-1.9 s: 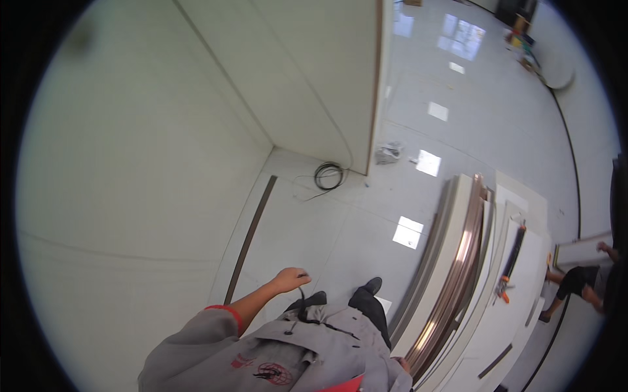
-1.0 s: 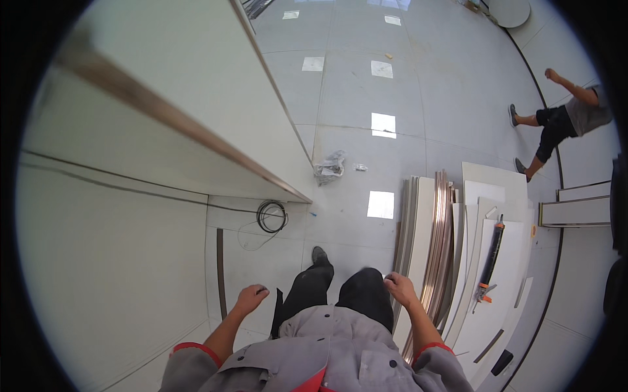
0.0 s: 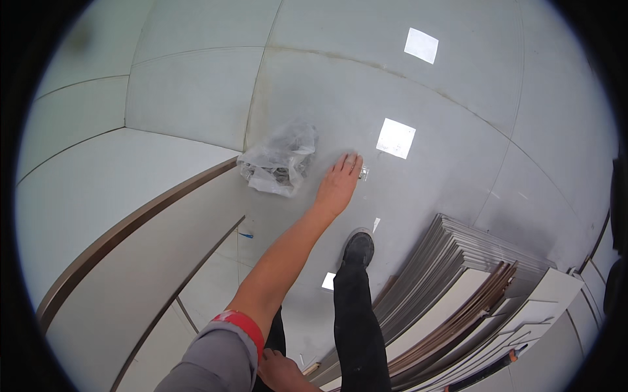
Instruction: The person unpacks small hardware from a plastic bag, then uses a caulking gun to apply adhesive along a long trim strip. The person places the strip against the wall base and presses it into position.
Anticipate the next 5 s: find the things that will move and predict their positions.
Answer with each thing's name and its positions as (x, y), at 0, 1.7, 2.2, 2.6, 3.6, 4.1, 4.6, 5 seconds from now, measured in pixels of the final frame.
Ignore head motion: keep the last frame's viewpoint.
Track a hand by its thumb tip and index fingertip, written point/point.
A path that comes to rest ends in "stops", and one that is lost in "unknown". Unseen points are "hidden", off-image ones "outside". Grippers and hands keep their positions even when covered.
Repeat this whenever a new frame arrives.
clear plastic bag of hardware: (279, 162) (218, 286) (198, 257) (201, 266) (201, 265) (202, 270) (204, 271) (208, 270)
small clear hardware packet: (362, 173) (198, 282) (190, 268) (185, 265) (192, 269) hidden hidden hidden
left hand: (353, 177)/(359, 157) (204, 302)/(206, 291) (203, 282)/(203, 275) (198, 279)/(197, 269) (206, 277)/(207, 276) (195, 273)/(193, 265) (188, 263)/(189, 260) (186, 263)/(187, 261)
right hand: (256, 367)/(260, 360) (225, 357)/(227, 353) (215, 363)/(212, 355) (216, 343)/(211, 335) (205, 271)/(206, 268) (200, 267)/(193, 258) (208, 276)/(209, 274) (202, 261)/(202, 255)

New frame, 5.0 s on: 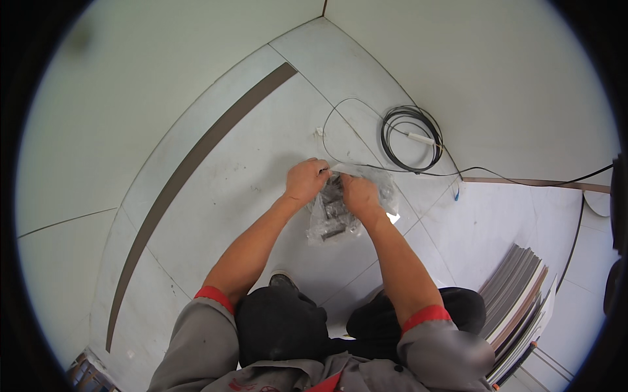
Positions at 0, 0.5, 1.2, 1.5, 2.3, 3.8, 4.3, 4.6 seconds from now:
clear plastic bag of hardware: (341, 208) (341, 210) (341, 217) (340, 218) (337, 221) (344, 212) (344, 213) (342, 228)
left hand: (329, 172)/(325, 172) (323, 178)/(319, 178) (321, 182)/(318, 181) (319, 185)/(317, 180) (315, 187)/(315, 184) (343, 226)/(347, 217) (338, 234)/(348, 218) (337, 226)/(344, 207)
right hand: (347, 189)/(346, 183) (337, 200)/(339, 194) (349, 201)/(346, 203) (347, 204)/(341, 194) (349, 205)/(346, 200) (366, 208)/(364, 195) (362, 203)/(360, 192) (359, 221)/(359, 208)

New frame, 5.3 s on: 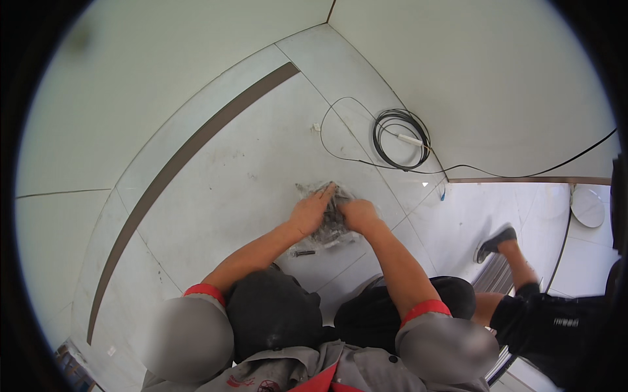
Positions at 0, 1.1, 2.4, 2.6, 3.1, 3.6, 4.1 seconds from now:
small dark trim connector: hidden (338, 182) (345, 173) (351, 173) (358, 184) (367, 183) (372, 189)
left hand: (319, 214)/(331, 183) (331, 188)/(333, 186) (340, 176)/(342, 171) (348, 173)/(347, 169) (365, 172)/(366, 173) (373, 167)/(372, 173) (376, 177)/(376, 173)
right hand: (348, 218)/(345, 213) (348, 187)/(345, 175) (349, 177)/(351, 176) (355, 182)/(358, 181) (375, 184)/(376, 187) (384, 176)/(387, 175) (391, 178)/(391, 181)

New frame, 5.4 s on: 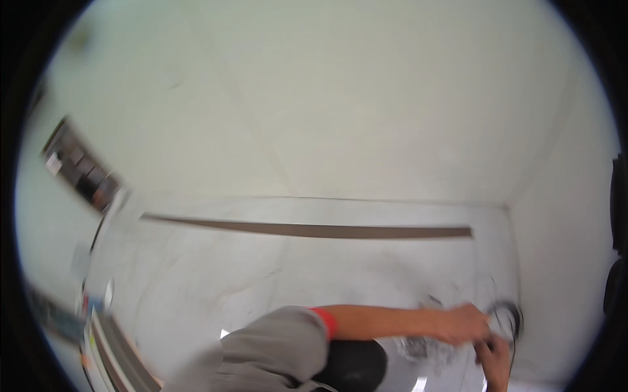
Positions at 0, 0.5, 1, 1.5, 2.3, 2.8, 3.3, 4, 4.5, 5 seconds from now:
clear plastic bag of hardware: (427, 343) (427, 343) (427, 343) (427, 343) (419, 327) (452, 363) stops
long brown trim strip: (304, 231) (304, 231) (304, 231) (304, 231) (304, 231) (304, 231) (304, 231) (318, 235) (369, 228) (369, 228)
small dark trim connector: hidden hidden (434, 292) (465, 299) (452, 364) (470, 327) (477, 250) (480, 223) stops
left hand: (472, 339)/(474, 337) (473, 311)/(470, 310) (455, 273)/(454, 278) (459, 282)/(457, 284) (387, 311)/(402, 291) (408, 325)/(419, 310) (321, 259)/(321, 247) (321, 233)/(322, 229) (393, 303)/(401, 296) (380, 370)/(393, 365)
right hand: (477, 345)/(476, 347) (449, 336)/(451, 335) (433, 341)/(440, 337) (473, 300)/(473, 302) (451, 366)/(454, 358) (473, 327)/(473, 321) (492, 262)/(490, 264) (477, 375)/(476, 375) (467, 387)/(479, 376) outside

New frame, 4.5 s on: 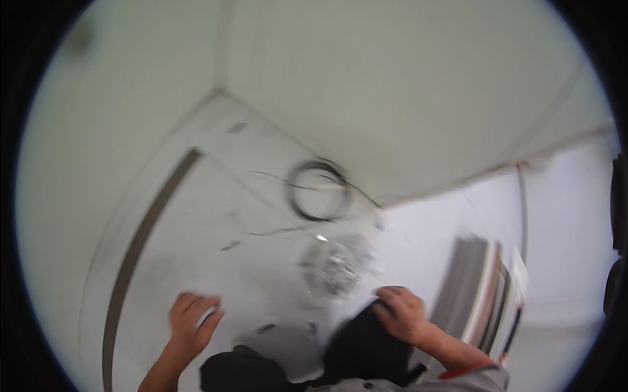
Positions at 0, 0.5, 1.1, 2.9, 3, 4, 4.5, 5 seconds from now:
black and orange caulking gun: hidden (511, 339) (511, 339) (518, 373) (519, 380) hidden hidden hidden
left hand: (220, 315)/(216, 304) outside/(289, 386) outside unknown
right hand: (378, 308)/(380, 294) (410, 365)/(408, 352) outside outside outside unknown

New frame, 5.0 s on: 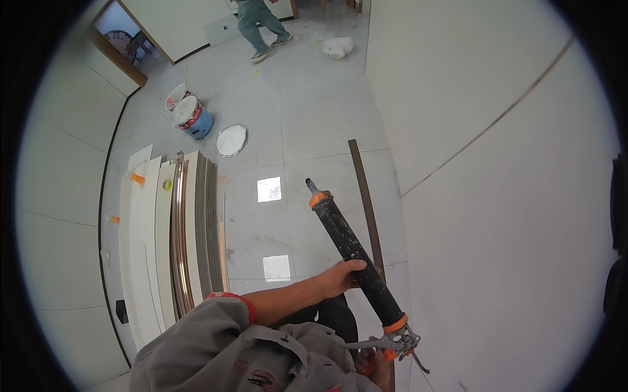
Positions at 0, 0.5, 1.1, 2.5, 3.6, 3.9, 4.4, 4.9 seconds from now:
black and orange caulking gun: (361, 268) (362, 239) (367, 220) (379, 172) (387, 201) (388, 216) (387, 217) (385, 230)
left hand: (365, 266)/(375, 267) (351, 191)/(361, 196) (341, 183)/(354, 189) (329, 286)/(333, 278) (330, 287)/(333, 281) (327, 289)/(331, 284) stops
right hand: (375, 354)/(369, 341) (364, 305)/(374, 291) (356, 247)/(364, 242) (374, 190)/(372, 192) (377, 218)/(375, 219) (379, 232)/(376, 232) (380, 234)/(376, 235) (374, 246)/(373, 245)

